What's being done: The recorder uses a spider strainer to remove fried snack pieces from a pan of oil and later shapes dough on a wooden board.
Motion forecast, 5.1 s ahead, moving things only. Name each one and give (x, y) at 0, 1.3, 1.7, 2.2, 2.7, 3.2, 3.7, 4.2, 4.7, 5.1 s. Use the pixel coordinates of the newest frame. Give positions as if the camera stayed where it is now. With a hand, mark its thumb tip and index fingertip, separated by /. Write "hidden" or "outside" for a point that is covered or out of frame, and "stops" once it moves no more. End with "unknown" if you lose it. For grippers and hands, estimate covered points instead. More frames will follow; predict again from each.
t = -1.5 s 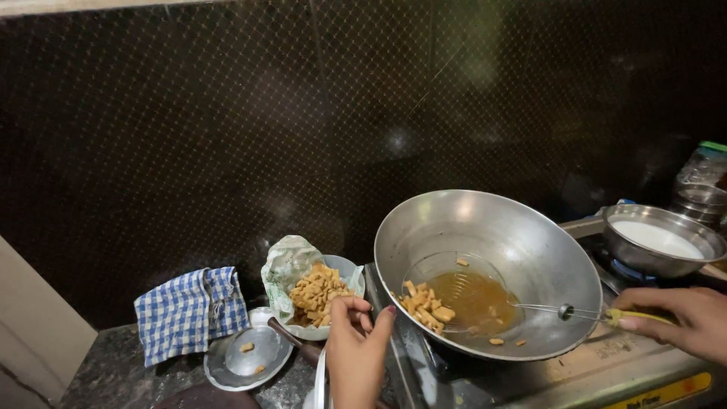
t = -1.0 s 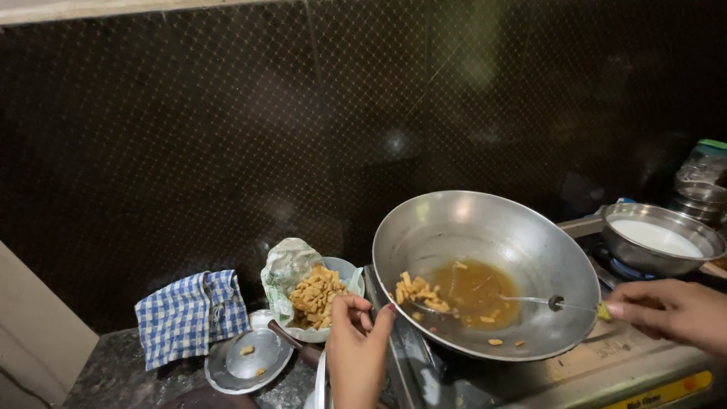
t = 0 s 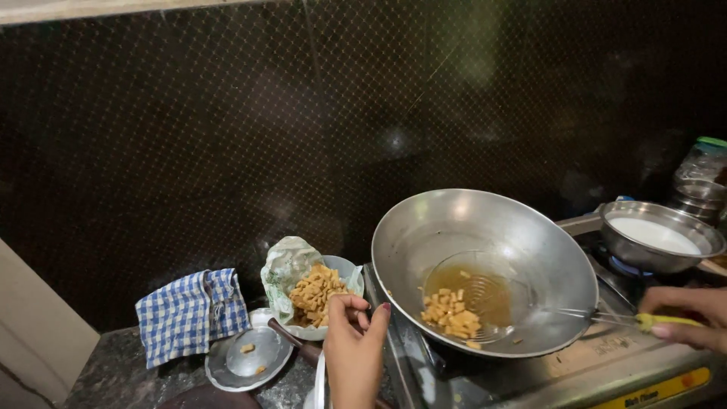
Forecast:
wire spider strainer with yellow handle: (583, 314) (563, 319) (556, 327) (563, 296) (567, 310) (549, 336) (535, 329) (546, 321) (606, 280) (566, 332)
bunch of fried snack pieces: (451, 315) (433, 307) (425, 311) (442, 279) (452, 290) (421, 308) (412, 299) (420, 288) (498, 271) (434, 311)
left hand: (384, 307)/(365, 310) (393, 311)/(368, 310) (406, 318)/(367, 308) (382, 303)/(359, 307) (382, 308)/(359, 309) (400, 313)/(362, 309) (399, 297)/(359, 288) (333, 215)/(334, 232) (347, 258)/(341, 268) (355, 274)/(346, 279)
right hand: (653, 334)/(643, 325) (625, 344)/(624, 337) (623, 345)/(621, 341) (627, 317)/(628, 317) (630, 342)/(626, 327) (621, 366)/(621, 359) (599, 349)/(603, 352) (614, 338)/(618, 345) (663, 310)/(666, 297) (627, 360)/(626, 351)

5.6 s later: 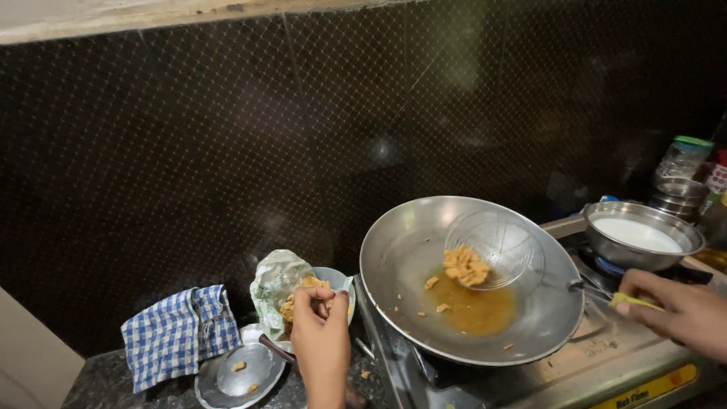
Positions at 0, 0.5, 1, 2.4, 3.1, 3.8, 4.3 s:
wire spider strainer with yellow handle: (567, 283) (549, 313) (526, 333) (535, 319) (525, 343) (512, 336) (508, 333)
bunch of fried snack pieces: (466, 266) (433, 300) (401, 306) (422, 304) (398, 308) (392, 298) (391, 296)
left hand: (342, 295)/(330, 299) (358, 306)/(337, 303) (383, 308)/(350, 300) (333, 276)/(339, 286) (378, 313)/(357, 309) (356, 282)/(339, 276) (370, 285)/(342, 277)
right hand: (617, 307)/(628, 307) (605, 335)/(604, 324) (590, 351)/(595, 354) (594, 346)/(590, 326) (590, 366)/(593, 371) (571, 354)/(580, 363) (569, 352)/(575, 360)

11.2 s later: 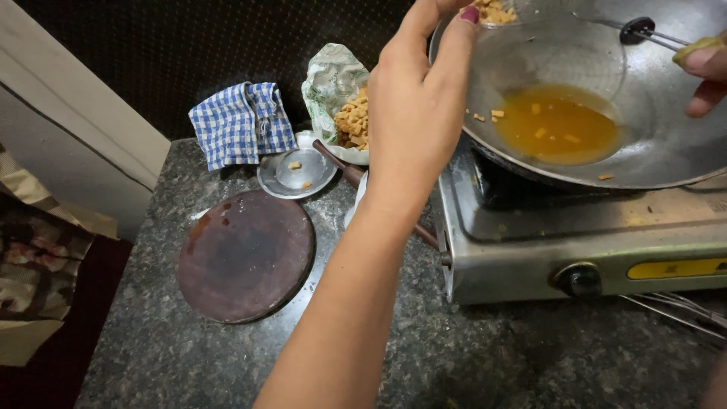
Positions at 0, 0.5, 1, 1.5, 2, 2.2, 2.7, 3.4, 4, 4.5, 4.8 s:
wire spider strainer with yellow handle: (629, 28) (603, 52) (607, 83) (605, 82) (595, 84) (594, 85) (593, 88) (594, 88) (596, 88) (601, 94) (601, 94)
bunch of fried snack pieces: (493, 11) (494, 9) (501, 24) (504, 25) (503, 32) (503, 35) (495, 25) (491, 10) (491, 12) (490, 18) (490, 18)
left hand: (465, 16)/(462, 6) (465, 24)/(463, 3) (473, 27)/(471, 2) (476, 27)/(476, 12) (484, 33)/(487, 10) (487, 36)/(493, 14) (488, 37)/(494, 18) (492, 39)/(496, 20) (490, 42)/(492, 23) (487, 46)/(492, 26) (471, 54)/(472, 31)
right hand: (693, 63)/(690, 68) (638, 94)/(659, 95) (628, 127)/(647, 116) (619, 127)/(642, 110) (611, 131)/(642, 104) (609, 136)/(645, 108) (607, 138)/(642, 107) (604, 149)/(641, 118) (604, 149)/(642, 115) (622, 104)/(670, 73) (656, 61)/(703, 16)

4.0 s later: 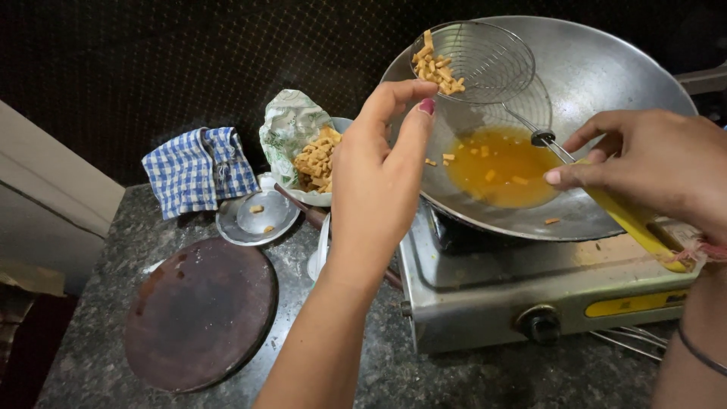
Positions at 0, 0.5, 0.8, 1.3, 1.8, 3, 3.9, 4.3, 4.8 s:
left hand: (424, 109)/(427, 88) (420, 114)/(426, 92) (401, 126)/(404, 101) (290, 210)/(296, 187) (230, 237)/(243, 227) (244, 236)/(251, 228) (233, 237)/(239, 230) (228, 234)/(235, 228) (225, 227)/(233, 228)
right hand: (552, 190)/(584, 157) (563, 149)/(602, 119) (585, 114)/(619, 76) (381, 196)/(392, 150) (273, 214)/(260, 212) (262, 234)/(259, 232) (247, 236)/(244, 234) (237, 232)/(235, 230) (237, 229)/(237, 230)

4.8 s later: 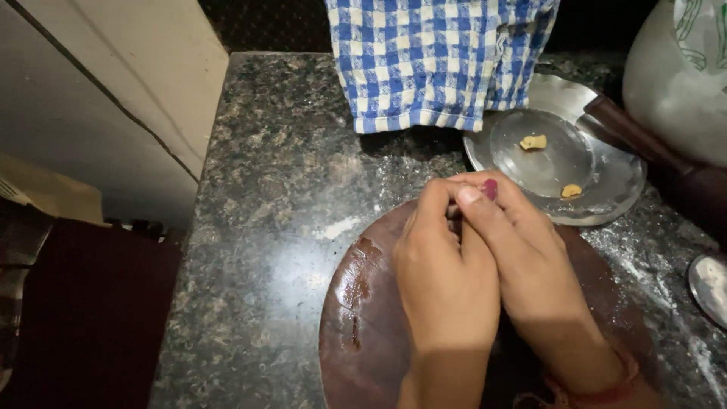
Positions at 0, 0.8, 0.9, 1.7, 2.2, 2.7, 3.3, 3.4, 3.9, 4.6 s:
left hand: (474, 192)/(473, 191) (466, 196)/(465, 198) (468, 193)/(463, 199) (459, 191)/(462, 191) (461, 189)/(463, 190) (462, 192)/(469, 179) (462, 191)/(472, 178) (463, 190)/(470, 179) (462, 190)/(468, 180) (466, 185)/(458, 179)

